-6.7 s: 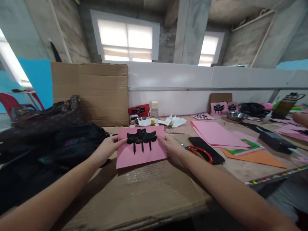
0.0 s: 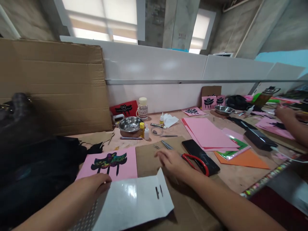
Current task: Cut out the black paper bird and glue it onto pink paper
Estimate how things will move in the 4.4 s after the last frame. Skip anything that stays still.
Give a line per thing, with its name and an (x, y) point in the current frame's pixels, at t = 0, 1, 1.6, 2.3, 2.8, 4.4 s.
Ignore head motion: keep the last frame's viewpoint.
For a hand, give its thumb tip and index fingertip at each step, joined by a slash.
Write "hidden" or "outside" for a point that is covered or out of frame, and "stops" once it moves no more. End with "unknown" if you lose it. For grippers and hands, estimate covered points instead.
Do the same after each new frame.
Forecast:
thin roll of white tape: (157, 132) (151, 122) (121, 126) (129, 128) (118, 128) (103, 127)
left hand: (108, 181)/(111, 185) (102, 139)/(109, 130) (115, 133)/(121, 124) (114, 136)/(110, 126) (109, 132)/(98, 122) (102, 128)/(94, 104)
right hand: (154, 159)/(153, 154) (156, 119)/(153, 121) (125, 119)/(116, 119) (135, 116)/(129, 115) (132, 118)/(127, 111) unknown

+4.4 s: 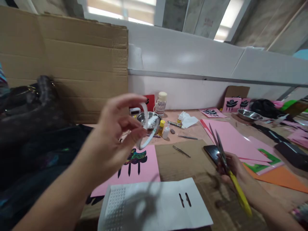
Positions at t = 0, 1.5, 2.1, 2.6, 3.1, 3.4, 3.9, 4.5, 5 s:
thin roll of white tape: (149, 132) (163, 151) (163, 150) (144, 131) (127, 136) (162, 167) (142, 176) (159, 150) (179, 144)
scissors with red and yellow handles: hidden (191, 156) (191, 155) (191, 142) (190, 145) (212, 148) stops
short strip of white tape: hidden hidden hidden (138, 105) (121, 98) (171, 139) (150, 130) (151, 119) (155, 131)
left hand: (145, 133)/(146, 105) (162, 145)/(173, 136) (162, 144)/(170, 132) (141, 125)/(135, 102) (132, 127)/(125, 99) (168, 155)/(171, 134) (158, 141)/(160, 124) (151, 125)/(149, 115) (151, 126)/(153, 125)

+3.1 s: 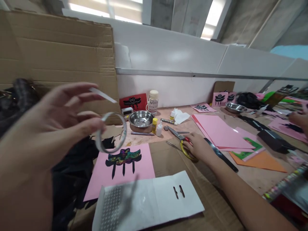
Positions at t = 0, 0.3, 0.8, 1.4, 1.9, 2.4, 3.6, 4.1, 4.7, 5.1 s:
thin roll of white tape: (111, 133) (152, 162) (135, 172) (152, 146) (171, 139) stops
scissors with red and yellow handles: (182, 139) (199, 139) stops
short strip of white tape: (104, 96) (160, 134) (140, 127) (139, 116) (144, 127) (146, 128) (146, 126) (148, 123) (146, 125) (148, 122)
left hand: (118, 124)/(109, 97) (158, 149)/(161, 129) (149, 137)/(150, 120) (139, 121)/(137, 112) (138, 122)/(142, 122) (145, 127)/(146, 125) (142, 129)/(147, 133) (140, 129)/(144, 132) (141, 131)/(145, 136) (135, 128)/(144, 133)
right hand: (183, 142)/(179, 136) (163, 147)/(157, 141) (153, 175)/(148, 171) (161, 155)/(157, 156) (157, 129)/(156, 133) (147, 129)/(147, 132) (145, 130)/(143, 125) (148, 128)/(146, 123) (144, 134)/(144, 127) (148, 129)/(147, 125)

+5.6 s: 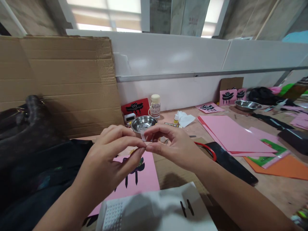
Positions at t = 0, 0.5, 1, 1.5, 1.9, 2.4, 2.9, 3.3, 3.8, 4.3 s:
short strip of white tape: (143, 136) (145, 133) (149, 129) (158, 120) (157, 121) (161, 122) (157, 129) (147, 138) (142, 137) (140, 139)
left hand: (140, 145)/(144, 148) (123, 140)/(130, 155) (136, 149)/(131, 159) (124, 140)/(129, 144) (134, 141)/(140, 138) (125, 158)/(123, 172) (138, 139)/(138, 145) (139, 140)/(143, 137) (137, 139)/(141, 136) (133, 138)/(136, 141)
right hand: (142, 146)/(142, 139) (144, 141)/(144, 136) (151, 135)/(149, 130) (162, 126)/(158, 121) (161, 128)/(157, 122) (166, 129)/(162, 124) (163, 136)/(160, 131) (153, 144)/(146, 140) (149, 145)/(140, 141) (147, 146)/(138, 141)

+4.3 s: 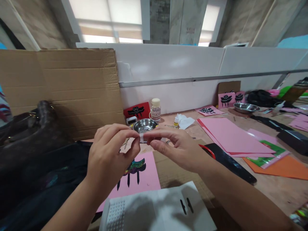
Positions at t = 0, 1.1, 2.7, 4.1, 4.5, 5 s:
scissors with red and yellow handles: (206, 150) (206, 150) (206, 150) (172, 169) (167, 170) (170, 173)
short strip of white tape: (141, 137) (141, 136) hidden (143, 136) (150, 139) (152, 141)
right hand: (147, 142)/(140, 139) (147, 144)/(138, 138) (175, 138)/(169, 133) (167, 187)/(162, 166) (166, 190)/(159, 168) (169, 190)/(161, 171)

